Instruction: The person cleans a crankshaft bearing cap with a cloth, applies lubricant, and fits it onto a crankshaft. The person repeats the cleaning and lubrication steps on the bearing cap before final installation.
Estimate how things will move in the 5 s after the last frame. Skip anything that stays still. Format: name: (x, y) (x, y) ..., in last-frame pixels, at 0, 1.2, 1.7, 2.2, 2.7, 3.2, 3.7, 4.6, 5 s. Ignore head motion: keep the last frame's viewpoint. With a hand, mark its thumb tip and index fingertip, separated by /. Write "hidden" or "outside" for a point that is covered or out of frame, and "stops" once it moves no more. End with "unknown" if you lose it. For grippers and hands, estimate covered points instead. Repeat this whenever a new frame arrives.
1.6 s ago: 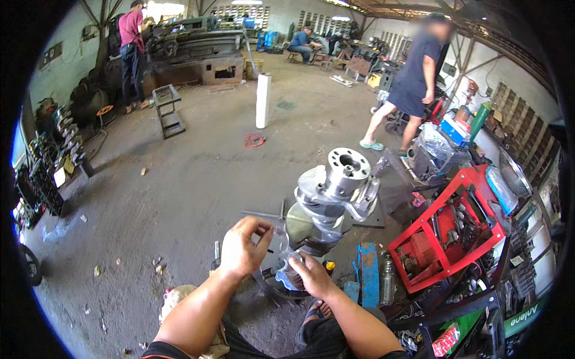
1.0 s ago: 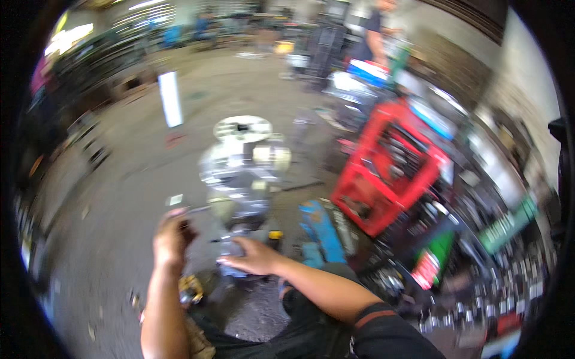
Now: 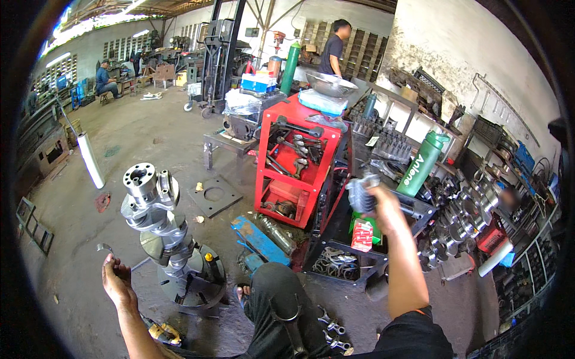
curved silver bearing shell: (104, 247) hidden (160, 240) (105, 325) outside outside outside outside outside
steel connecting rod with bolts: (289, 325) (289, 325) (284, 331) (275, 332) (168, 353) (173, 346) stops
stack of bearing shells in plastic: (361, 195) (395, 188) (395, 188) hidden hidden hidden hidden hidden hidden
left hand: (109, 259)/(110, 255) (106, 260)/(109, 258) (161, 264)/(159, 256) (122, 347)/(115, 340) outside outside outside outside outside
right hand: (369, 187)/(362, 183) (412, 184)/(418, 178) (292, 337)/(312, 313) (297, 324)/(288, 300) (180, 356)/(168, 341) (186, 355)/(174, 341) (184, 357)/(170, 342) (181, 358)/(168, 343) outside/(167, 344)

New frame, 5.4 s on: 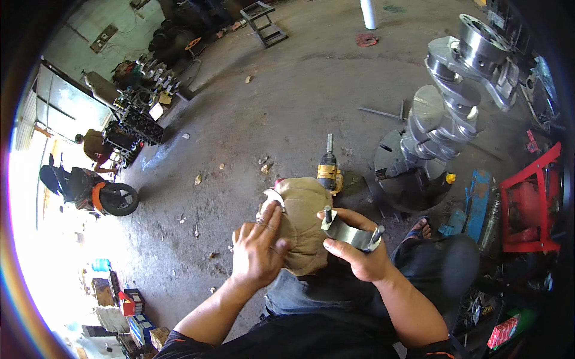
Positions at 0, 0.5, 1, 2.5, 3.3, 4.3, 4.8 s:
curved silver bearing shell: (273, 198) (264, 202) (362, 259) (368, 264) (365, 265) (365, 268) (365, 281)
steel connecting rod with bolts: (352, 236) (363, 246) (370, 260) (373, 269) (370, 270) (370, 273) (365, 275)
left hand: (287, 244)/(276, 210) (251, 210)/(256, 207) (325, 266)/(339, 264) (340, 277)/(346, 270) (330, 277)/(338, 274) (334, 283)/(340, 277) (333, 291)/(343, 264)
right hand: (328, 242)/(329, 219) (380, 205)/(351, 222) (430, 229)/(334, 251) (422, 234)/(336, 260) (417, 233)/(333, 264) (413, 236)/(334, 266) (416, 285)/(352, 255)

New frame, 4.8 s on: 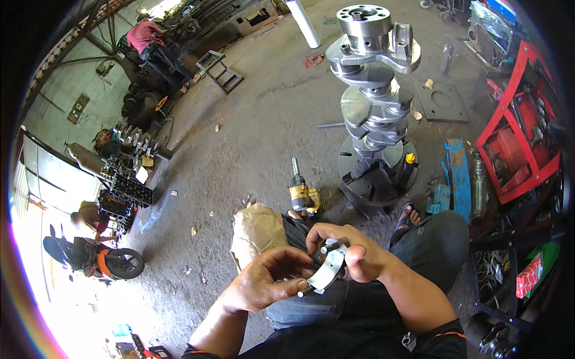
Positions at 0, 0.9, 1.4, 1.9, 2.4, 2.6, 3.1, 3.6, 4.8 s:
curved silver bearing shell: (328, 269) (330, 239) (325, 236) (323, 243) (326, 243) (326, 248) (324, 247) (328, 241) (324, 247)
steel connecting rod with bolts: (327, 264) (331, 241) (328, 238) (323, 241) (327, 240) (327, 242) (326, 243) (331, 237) (325, 243)
left hand: (304, 285)/(309, 261) (310, 260)/(323, 227) (308, 262)/(314, 225) (310, 265)/(312, 227) (313, 270)/(318, 227) (314, 269)/(319, 230) (315, 267)/(318, 229) (318, 261)/(320, 223) (305, 271)/(315, 239)
right hand: (360, 256)/(315, 251) (324, 270)/(328, 209) (323, 265)/(318, 218) (323, 268)/(318, 214) (331, 273)/(318, 215) (330, 275)/(320, 215) (333, 279)/(327, 220) (330, 265)/(325, 210) (329, 272)/(319, 220)

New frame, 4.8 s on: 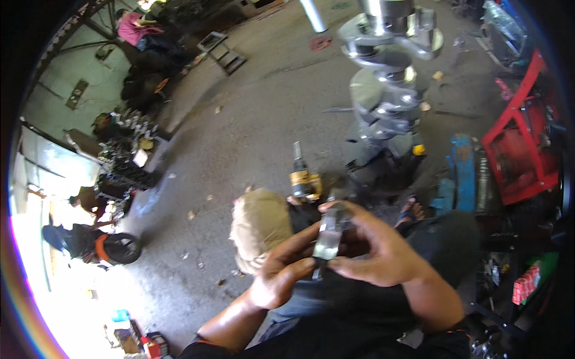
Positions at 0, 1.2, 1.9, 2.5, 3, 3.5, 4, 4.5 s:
curved silver bearing shell: (328, 240) (318, 224) (308, 263) (324, 257) (322, 257) (365, 211) (351, 234) (355, 227)
steel connecting rod with bolts: (330, 236) (316, 223) (308, 265) (325, 255) (323, 257) (367, 220) (352, 236) (356, 231)
tan and pink cloth: (261, 229) (261, 229) (261, 229) (261, 229) (261, 229) (261, 229) (218, 235) (258, 248)
left hand: (307, 266)/(318, 230) (310, 246)/(308, 221) (284, 263)/(303, 259) (307, 255)/(317, 245) (298, 255)/(319, 243) (248, 237)/(237, 220) (207, 236)/(208, 223) (261, 248)/(237, 224)
right hand: (333, 268)/(324, 210) (315, 243)/(316, 198) (303, 278)/(310, 252) (324, 251)/(319, 237) (320, 291)/(320, 223) (371, 248)/(352, 208) (350, 267)/(341, 223) (358, 263)/(344, 214)

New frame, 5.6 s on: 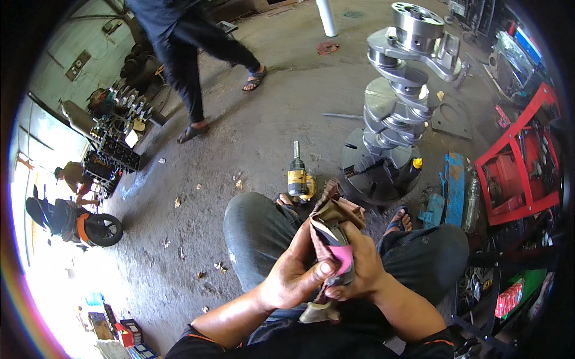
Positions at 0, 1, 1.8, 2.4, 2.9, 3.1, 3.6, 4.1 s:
steel connecting rod with bolts: (341, 274) (353, 273) (348, 280) (360, 274) (377, 240) (374, 207) (376, 230) (368, 250)
tan and pink cloth: (332, 241) (345, 234) (336, 239) (323, 246) (336, 247) (344, 247) (361, 257) (366, 256)
left hand: (328, 256)/(324, 218) (348, 249)/(352, 224) (349, 253)/(348, 218) (307, 245)/(321, 223) (352, 283)/(362, 249) (362, 292)/(372, 261) (349, 280)/(366, 250) (345, 271)/(371, 235)
right hand: (315, 296)/(326, 235) (319, 296)/(340, 232) (313, 303)/(335, 242) (329, 318)/(345, 239) (353, 267)/(355, 214) (345, 252)/(347, 206) (363, 256)/(355, 211) (343, 287)/(353, 230)

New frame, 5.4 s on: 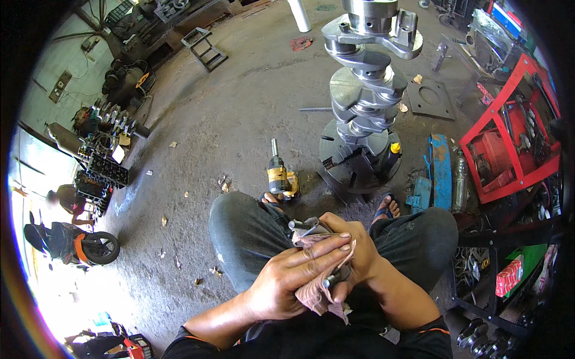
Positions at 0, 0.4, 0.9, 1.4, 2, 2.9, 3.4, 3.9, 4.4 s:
curved silver bearing shell: hidden (341, 223) (346, 214) (347, 203) (333, 214) (362, 204) (359, 213) (345, 233) (332, 246)
steel connecting rod with bolts: (334, 269) (340, 225) (348, 218) (350, 209) (337, 219) (362, 207) (359, 216) (345, 236) (332, 248)
tan and pink cloth: (323, 280) (298, 262) (312, 261) (287, 243) (297, 259) (251, 239) (220, 234) stops
left hand: (331, 295)/(343, 253) (309, 269)/(302, 248) (313, 265)/(317, 229) (293, 249)/(285, 218) (292, 268)/(300, 230) (238, 246)/(227, 220) (249, 263)/(239, 229) (320, 292)/(327, 247) (333, 258)/(302, 178)
right hand: (317, 300)/(309, 233) (336, 276)/(333, 201) (320, 263)/(349, 189) (315, 231)/(355, 183) (312, 237)/(349, 189) (323, 254)/(360, 183) (335, 266)/(355, 185) (313, 282)/(333, 209) (314, 302)/(320, 219)

